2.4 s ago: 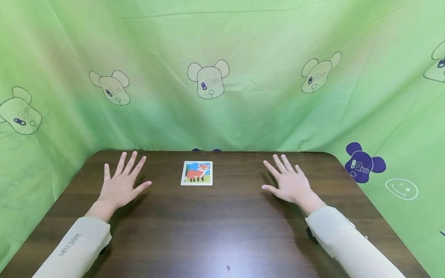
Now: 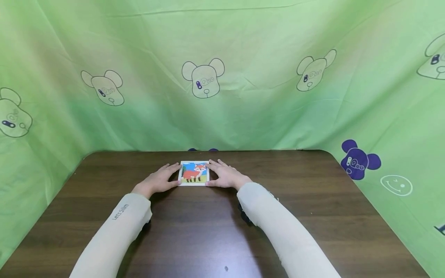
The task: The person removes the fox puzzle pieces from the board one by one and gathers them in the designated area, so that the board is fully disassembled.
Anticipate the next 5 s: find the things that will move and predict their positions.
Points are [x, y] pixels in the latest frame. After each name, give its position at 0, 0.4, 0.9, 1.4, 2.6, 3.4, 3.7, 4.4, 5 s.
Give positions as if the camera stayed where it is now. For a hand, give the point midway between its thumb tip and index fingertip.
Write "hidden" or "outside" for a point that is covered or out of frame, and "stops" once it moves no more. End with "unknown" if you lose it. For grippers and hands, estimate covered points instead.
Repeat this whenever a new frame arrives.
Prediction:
wooden fox puzzle board: [194, 174] [196, 175] [201, 179] [207, 183] [215, 196] [219, 206] [220, 211] [222, 225] [222, 231]
blue and green corner puzzle piece: [186, 167] [189, 169] [193, 172] [198, 176] [206, 188] [208, 198] [209, 202] [210, 214] [211, 218]
blue sky puzzle piece with orange tab: [194, 166] [196, 168] [201, 171] [206, 175] [215, 188] [218, 197] [218, 201] [220, 213] [220, 217]
fox head corner puzzle piece: [202, 167] [204, 169] [209, 172] [214, 176] [223, 188] [227, 197] [227, 201] [229, 214] [230, 217]
red fox body puzzle piece: [186, 174] [188, 175] [192, 179] [198, 183] [206, 196] [209, 207] [210, 211] [211, 225] [212, 230]
left hand: [193, 173] [195, 175] [201, 179] [205, 183] [212, 198] [215, 209] [215, 213] [216, 227] [216, 230]

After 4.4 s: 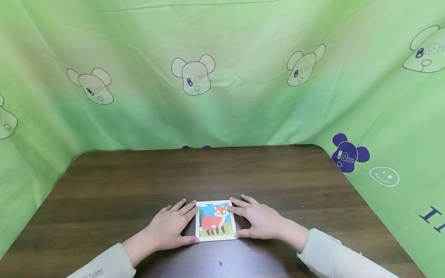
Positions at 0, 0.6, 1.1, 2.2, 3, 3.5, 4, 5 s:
blue and green corner puzzle piece: [204, 211] [205, 215] [205, 215] [205, 215] [206, 213] [206, 213] [205, 212] [214, 209]
right hand: [243, 221] [244, 220] [227, 211] [218, 215] [217, 214] [218, 210] [215, 209] [225, 204]

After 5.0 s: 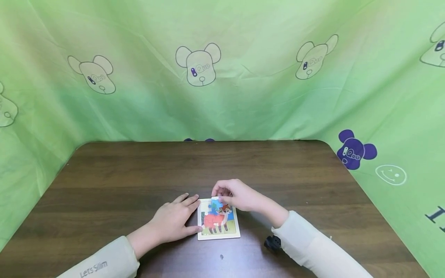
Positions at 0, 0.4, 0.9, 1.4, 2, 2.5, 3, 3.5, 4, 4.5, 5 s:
blue and green corner puzzle piece: [216, 203] [228, 203] [241, 199] [246, 197] stops
right hand: [227, 198] [238, 199] [252, 195] [257, 192] [256, 192] [253, 190] [236, 198] [225, 207] stops

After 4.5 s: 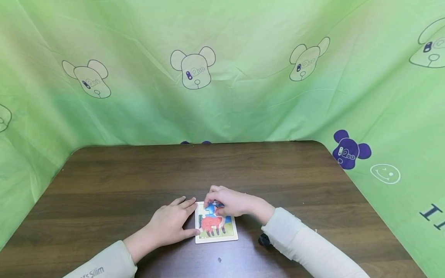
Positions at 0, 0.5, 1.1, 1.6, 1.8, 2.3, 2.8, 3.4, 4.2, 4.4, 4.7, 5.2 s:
blue sky puzzle piece with orange tab: [211, 209] [212, 208] [212, 208] [213, 208] [217, 208] [223, 206] [235, 204] [247, 197] [255, 196] stops
right hand: [222, 211] [222, 211] [223, 207] [225, 207] [228, 207] [235, 205] [246, 201] [256, 195] [266, 193] [266, 192] stops

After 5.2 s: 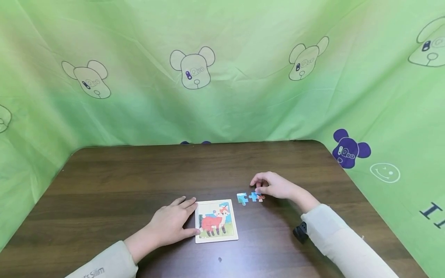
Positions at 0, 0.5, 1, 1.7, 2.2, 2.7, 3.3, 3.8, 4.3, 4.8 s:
fox head corner puzzle piece: [224, 208] [224, 208] [224, 208] [224, 208] [224, 208] [224, 208] [224, 207] [229, 203] [240, 193] [253, 187]
right hand: [265, 189] [246, 195] [233, 207] [234, 212] [234, 211] [234, 207] [235, 204] [238, 200] [250, 189] [263, 183]

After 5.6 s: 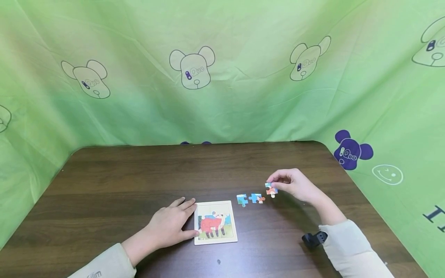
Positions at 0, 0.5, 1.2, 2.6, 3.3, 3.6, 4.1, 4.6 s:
fox head corner puzzle piece: [271, 188] [273, 196] stops
right hand: [281, 185] [283, 192] [284, 188] [223, 213] [220, 219] stops

